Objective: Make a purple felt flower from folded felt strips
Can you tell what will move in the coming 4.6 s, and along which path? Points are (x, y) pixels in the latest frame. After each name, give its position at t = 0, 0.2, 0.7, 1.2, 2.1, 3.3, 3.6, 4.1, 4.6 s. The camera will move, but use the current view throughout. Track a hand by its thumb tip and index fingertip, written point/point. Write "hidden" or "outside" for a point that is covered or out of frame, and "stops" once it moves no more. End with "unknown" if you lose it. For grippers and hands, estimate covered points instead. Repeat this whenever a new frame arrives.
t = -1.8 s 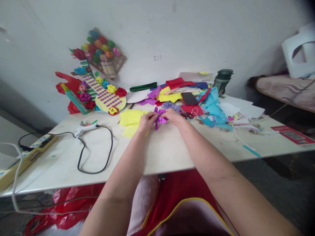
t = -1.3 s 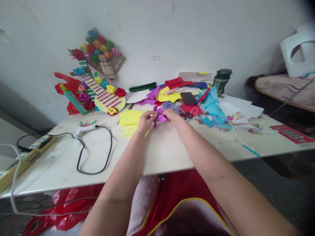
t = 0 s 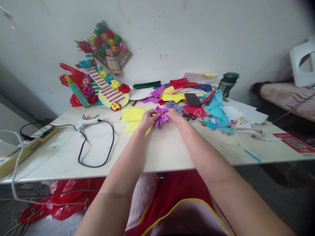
left hand: (163, 114)/(158, 115) (163, 114)/(158, 115) (163, 116)/(160, 115) (163, 115)/(159, 114) (161, 113)/(159, 113) (161, 116)/(156, 109) (160, 115)/(156, 109) (159, 117)/(157, 109) (161, 117)/(158, 111)
right hand: (160, 115)/(160, 114) (160, 115)/(161, 115) (159, 114)/(161, 113) (159, 112)/(162, 111) (161, 112)/(162, 110) (169, 102)/(169, 104) (165, 105)/(165, 108) (162, 113)/(161, 111) (162, 113)/(163, 113)

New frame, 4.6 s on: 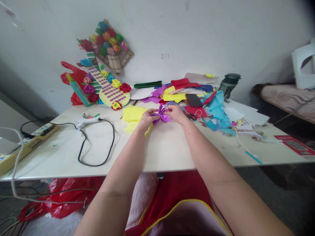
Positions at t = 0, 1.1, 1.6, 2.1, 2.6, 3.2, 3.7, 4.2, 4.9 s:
left hand: (161, 117)/(159, 111) (161, 119)/(160, 110) (159, 116)/(160, 113) (160, 115)/(158, 116) (159, 115)/(157, 118) (159, 113)/(160, 115) (158, 111)/(159, 114) (162, 116)/(161, 113) (162, 116)/(159, 114)

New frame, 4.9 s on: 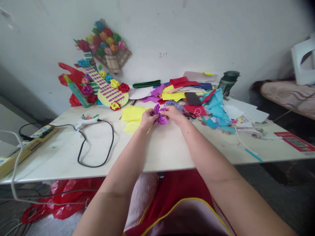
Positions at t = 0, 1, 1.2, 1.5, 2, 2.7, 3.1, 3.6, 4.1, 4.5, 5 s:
purple felt flower: (159, 115) (160, 115) (159, 115) (159, 114) (159, 115) (158, 114) (157, 116) (152, 114) (155, 114) (156, 114) (159, 115)
left hand: (161, 115)/(158, 114) (161, 116)/(159, 113) (159, 116)/(158, 112) (158, 116)/(159, 111) (160, 117)/(159, 113) (159, 115)/(157, 109) (159, 112)/(156, 113) (155, 110)/(153, 112) (154, 109)/(153, 112) (154, 110)/(154, 112) (158, 110)/(157, 114)
right hand: (159, 113)/(161, 113) (160, 114)/(163, 114) (158, 114)/(162, 113) (159, 114)/(162, 114) (160, 113)/(162, 114) (160, 112)/(159, 113) (159, 114)/(159, 116) (157, 114)/(155, 115) (158, 112)/(159, 115) (159, 108)/(165, 114) (163, 104)/(166, 111)

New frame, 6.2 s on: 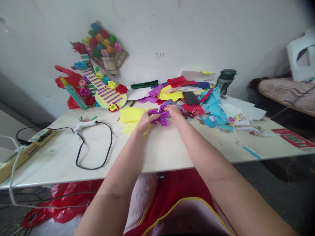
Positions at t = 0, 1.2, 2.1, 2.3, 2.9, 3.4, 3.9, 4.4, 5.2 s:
purple felt flower: (160, 115) (158, 116) (158, 116) (158, 117) (158, 117) (156, 118) (154, 113) stops
left hand: (159, 115)/(158, 110) (156, 113)/(155, 110) (155, 114)/(155, 113) (156, 114)/(155, 114) (154, 113)/(154, 114) (153, 114)/(153, 115) (151, 111)/(149, 109) stops
right hand: (163, 110)/(164, 109) (161, 111)/(160, 109) (161, 111)/(160, 109) (161, 112)/(161, 110) (161, 111)/(160, 109) (160, 107)/(160, 108) (161, 102)/(160, 110) (158, 107)/(161, 110) (161, 106)/(161, 107)

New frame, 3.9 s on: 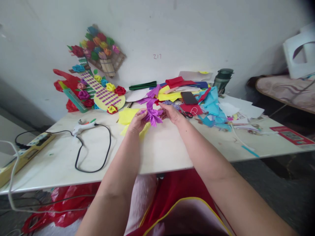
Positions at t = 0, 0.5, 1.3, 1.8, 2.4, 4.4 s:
purple felt flower: (153, 114) (152, 114) (154, 113) (156, 116) (157, 118) (157, 122)
left hand: (149, 112)/(147, 110) (148, 111)/(147, 111) (149, 111)/(148, 111) (153, 113)/(152, 113) (155, 116)/(154, 115) (152, 111)/(152, 117)
right hand: (159, 103)/(158, 111) (156, 108)/(159, 110) (159, 107)/(160, 108) (159, 106)/(159, 107) (159, 108)/(160, 109) (157, 113)/(157, 114)

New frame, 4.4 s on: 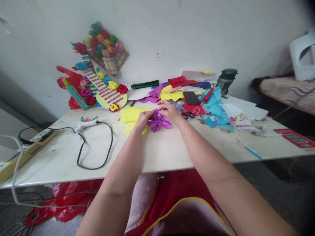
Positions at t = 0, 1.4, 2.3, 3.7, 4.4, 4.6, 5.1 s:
left hand: (154, 110)/(154, 116) (155, 116)/(157, 112) (155, 118)/(158, 114) (154, 117)/(152, 117) (152, 107)/(154, 108) (157, 111)/(155, 111) (156, 115)/(156, 113)
right hand: (160, 112)/(159, 113) (159, 113)/(159, 113) (159, 113)/(159, 113) (155, 119)/(155, 118) (156, 112)/(156, 115) (157, 111)/(157, 113) (156, 111)/(157, 112)

